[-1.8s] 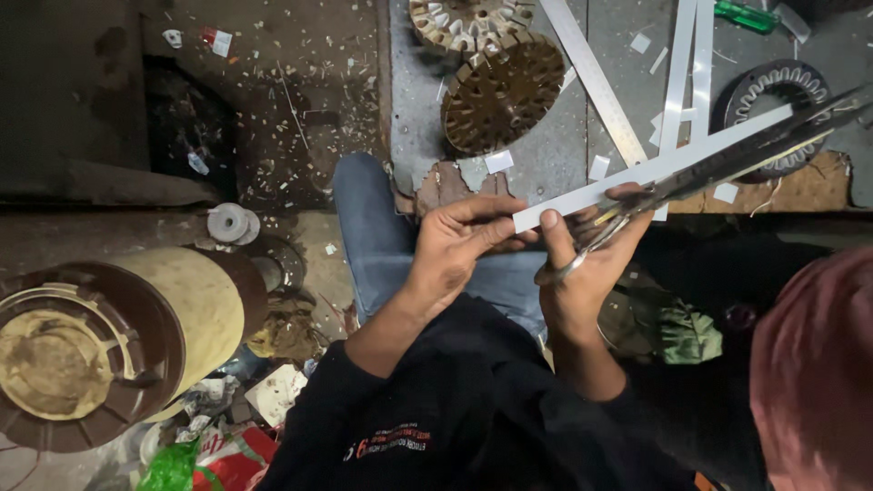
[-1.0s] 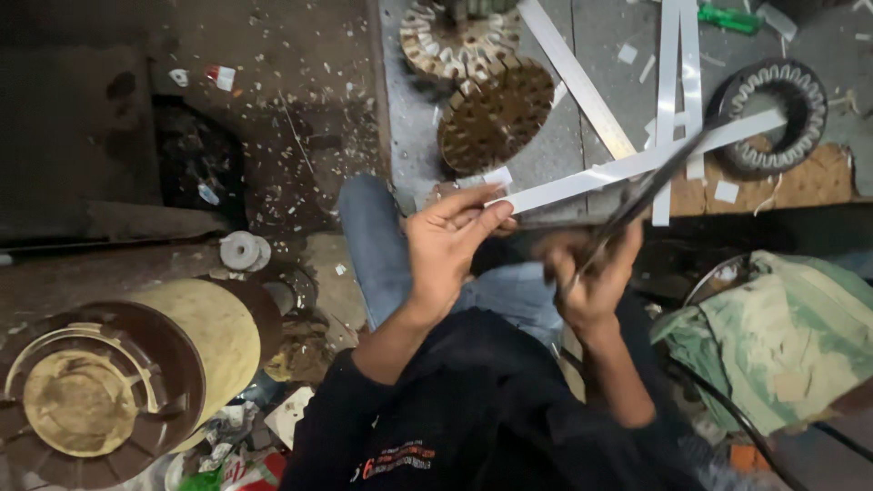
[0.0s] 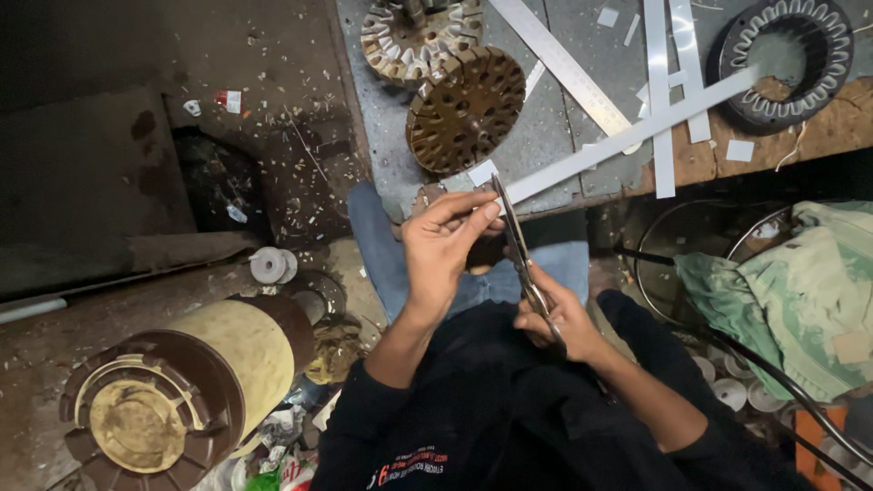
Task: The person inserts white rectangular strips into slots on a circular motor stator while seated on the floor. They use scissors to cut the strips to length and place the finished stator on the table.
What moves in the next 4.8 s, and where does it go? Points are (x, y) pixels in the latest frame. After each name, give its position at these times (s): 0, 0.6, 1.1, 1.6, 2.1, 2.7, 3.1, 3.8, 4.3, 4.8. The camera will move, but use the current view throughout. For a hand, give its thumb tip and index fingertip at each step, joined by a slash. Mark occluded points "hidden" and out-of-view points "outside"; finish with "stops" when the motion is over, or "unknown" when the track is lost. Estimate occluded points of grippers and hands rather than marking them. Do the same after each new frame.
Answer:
large metal scissors: (518, 248) (544, 127) (543, 154) (656, 204) (664, 188) (675, 206) (667, 203) (648, 194) (514, 265) (492, 229)
white insulation strip: (628, 139) (659, 108) (637, 128) (726, 117) (653, 142) (667, 156) (662, 155) (671, 137) (627, 106) (576, 110)
left hand: (490, 211)/(492, 195) (447, 196)/(449, 182) (515, 219)/(520, 206) (510, 216)/(516, 197) (506, 243)/(518, 222) (509, 247)/(520, 228) (506, 248)/(511, 239) (511, 226)/(511, 204) (472, 191)/(471, 176) (458, 196)/(459, 181)
right hand: (515, 326)/(516, 257) (550, 166)/(565, 110) (581, 196)/(571, 137) (541, 207)/(606, 191) (533, 228)/(605, 183) (542, 235)/(613, 204) (538, 240)/(610, 207) (532, 215)/(601, 186) (514, 340)/(519, 258) (494, 309)/(493, 234)

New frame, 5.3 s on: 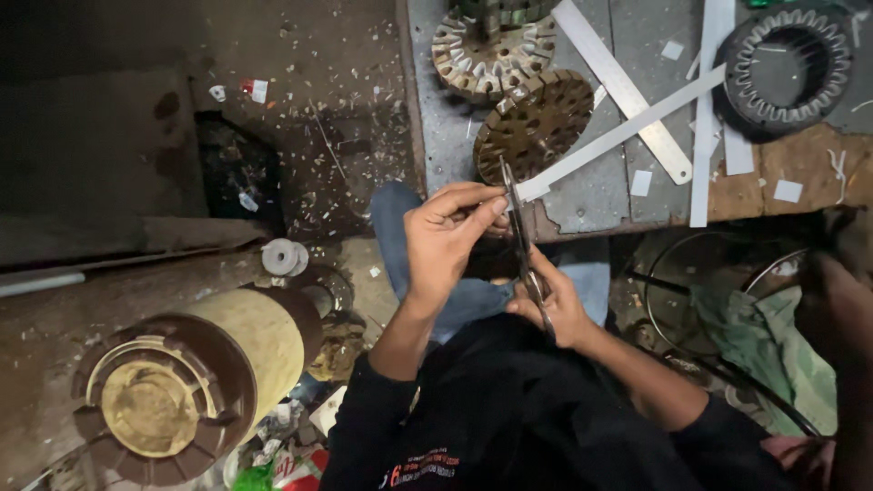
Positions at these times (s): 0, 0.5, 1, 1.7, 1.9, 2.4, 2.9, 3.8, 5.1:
large metal scissors: (521, 243) (538, 248) (597, 235) (570, 190) (588, 241) (832, 131) (822, 71) (744, 186) (698, 201)
white insulation strip: (621, 134) (659, 171) (667, 169) (644, 165) (594, 166) (532, 127) (526, 137) (618, 151) (676, 182)
long white insulation strip: (731, 82) (731, 82) (731, 82) (731, 82) (731, 82) (763, 46) (773, 24) (734, 71) (734, 71)
left hand: (497, 205)/(498, 191) (523, 219)/(526, 204) (503, 216)/(502, 197) (529, 248)/(539, 231) (486, 227)/(480, 214) (404, 229)/(398, 218) (404, 236)/(398, 223) (485, 223)/(482, 204) (545, 248)/(556, 227)
right hand: (506, 305)/(516, 240) (512, 308)/(536, 243) (573, 263)/(599, 237) (588, 215)/(594, 167) (607, 233)/(631, 202) (750, 150)/(854, 133) (744, 119)/(844, 85) (643, 201)/(693, 184) (576, 236)/(644, 202)

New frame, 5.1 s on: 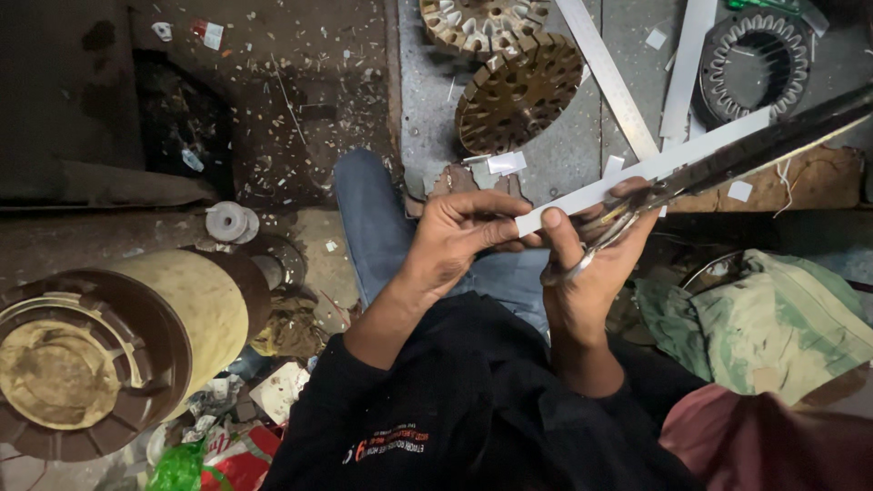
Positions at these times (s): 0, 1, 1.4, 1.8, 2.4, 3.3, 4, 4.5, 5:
large metal scissors: (668, 187) (529, 278) (511, 256) (511, 258) (568, 134) (640, 236) (664, 200) (662, 207) (661, 209)
white insulation strip: (644, 172) (631, 171) (624, 183) (621, 166) (642, 151) (656, 166) (635, 181) stops
left hand: (516, 224)/(527, 204) (499, 191)/(505, 177) (507, 208)/(513, 194) (508, 207)/(513, 191) (478, 179)/(483, 158) (510, 203)/(513, 191) (513, 226)/(528, 207) (511, 228)/(525, 208) (501, 223)/(521, 199)
right hand: (549, 213)/(616, 186) (512, 352)/(530, 273) (502, 332)/(514, 267) (496, 325)/(511, 265) (583, 194)/(599, 123) (546, 221)/(608, 210) (554, 212)/(614, 197) (550, 213)/(614, 200) (546, 211)/(613, 198)

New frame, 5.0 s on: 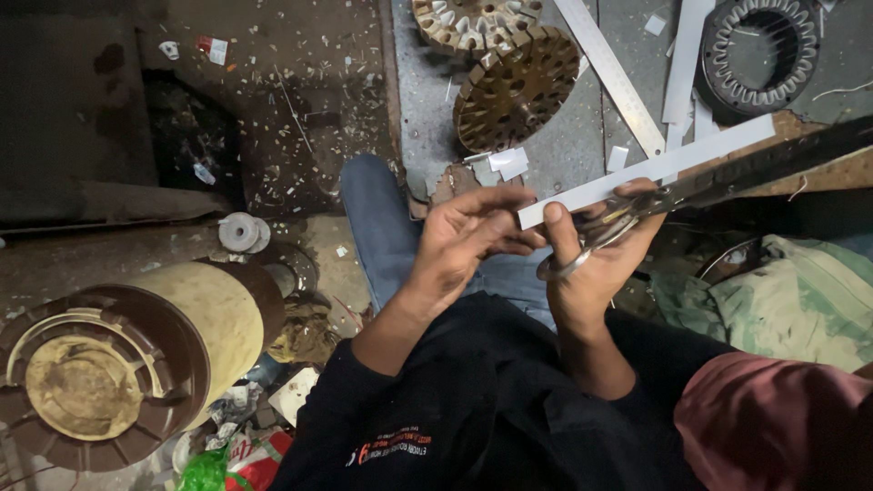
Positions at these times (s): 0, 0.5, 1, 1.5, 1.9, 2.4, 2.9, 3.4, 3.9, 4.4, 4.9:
large metal scissors: (668, 198) (629, 198) (528, 253) (523, 250) (585, 227) (577, 223) (638, 244) (696, 213) (694, 219) (666, 212) (540, 264)
white insulation strip: (647, 170) (620, 160) (617, 180) (607, 165) (638, 163) (613, 178) (612, 170) (648, 187) (645, 194) (611, 172) (613, 180)
left hand: (506, 220)/(525, 195) (507, 195)/(507, 166) (510, 200)/(515, 183) (513, 200)/(517, 184) (499, 186)/(502, 166) (521, 241)/(528, 227) (512, 201)/(512, 185) (530, 225)/(547, 205) (532, 236)/(545, 204) (523, 203)/(527, 181) (520, 195)/(523, 178)
right hand: (551, 206)/(619, 190) (553, 244)/(625, 198) (529, 328)/(528, 252) (505, 317)/(518, 250) (549, 253)/(596, 201) (579, 216)/(603, 179) (547, 234)/(602, 205) (580, 214)/(647, 198) (569, 225)/(644, 206) (573, 234)/(640, 202) (526, 330)/(533, 252)

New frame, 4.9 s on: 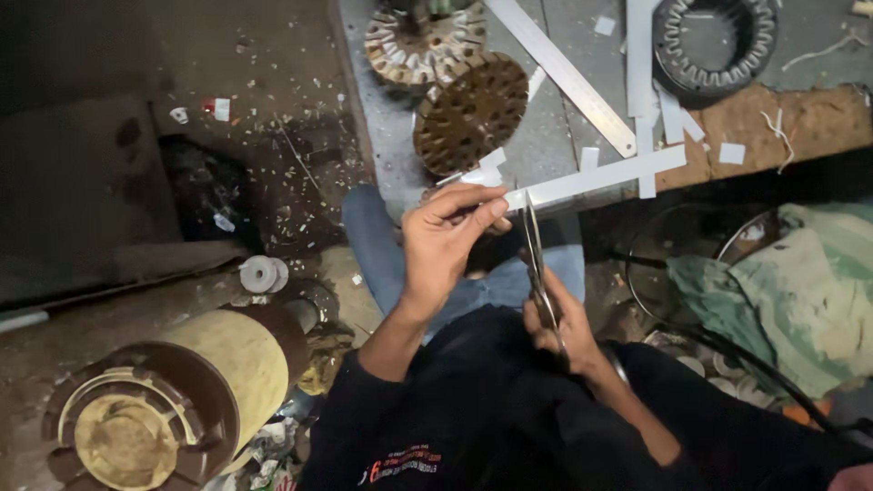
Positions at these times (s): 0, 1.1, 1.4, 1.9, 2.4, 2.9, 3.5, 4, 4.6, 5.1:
large metal scissors: (537, 270) (611, 123) (558, 121) (491, 211) (510, 238) (569, 234) (647, 190) (647, 195) (647, 213) (548, 284)
white insulation strip: (593, 179) (650, 121) (650, 121) (580, 174) (555, 194) (574, 190) (589, 188) (582, 194) (583, 198) (552, 168)
left hand: (498, 209)/(499, 192) (471, 193)/(472, 170) (464, 214)/(466, 199) (506, 246)/(512, 229) (466, 230)/(460, 207) (488, 228)/(484, 216) (501, 231)/(510, 212) (505, 237)/(511, 221) (510, 241)/(506, 198) (484, 198)/(484, 177)
right hand: (531, 339)/(531, 259) (617, 192)/(648, 108) (613, 160)/(589, 92) (535, 217)/(537, 190) (539, 244)/(554, 210) (506, 234)/(557, 206) (534, 217)/(596, 192) (532, 224)/(594, 194) (532, 220)/(593, 205) (523, 325)/(552, 255)

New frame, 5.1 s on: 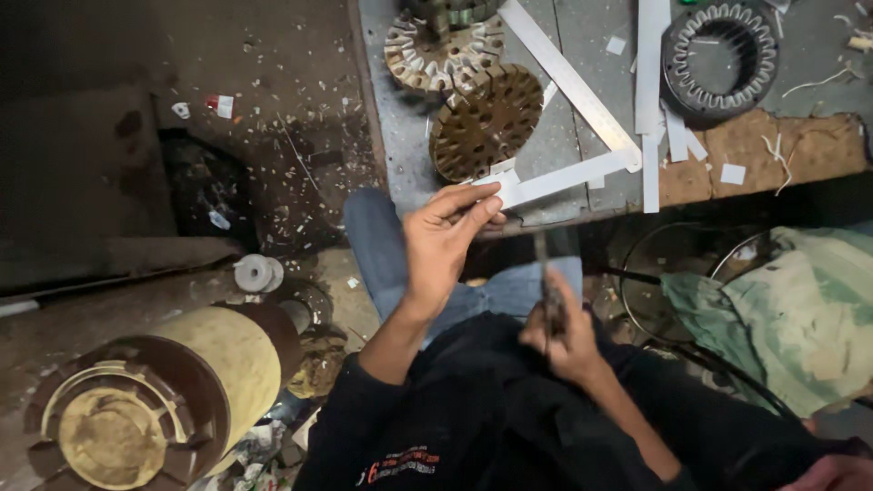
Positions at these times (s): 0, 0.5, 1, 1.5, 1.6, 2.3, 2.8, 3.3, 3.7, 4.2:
large metal scissors: (548, 293) (526, 269) (526, 271) (561, 163) (544, 168) (506, 255) (647, 255) (675, 232) (663, 239) (648, 228)
white insulation strip: (563, 179) (593, 199) (617, 166) (617, 166) (617, 166) (601, 224) (587, 218) (586, 228) (585, 231) (579, 211)
left hand: (492, 205)/(493, 185) (507, 225)/(510, 208) (508, 219)/(510, 206) (488, 200)/(488, 181) (481, 201)/(481, 184) (505, 259)/(508, 240) (518, 231)/(513, 220) (520, 248)/(536, 230) (521, 258)/(528, 244) (519, 230)/(521, 211)
right hand: (521, 333)/(552, 265) (527, 343)/(528, 275) (512, 333)/(520, 268) (561, 214)/(592, 149) (554, 221)/(578, 156) (538, 247)/(542, 220) (559, 255)/(608, 234) (563, 236)/(622, 219) (561, 245)/(619, 224) (548, 234)/(609, 204)

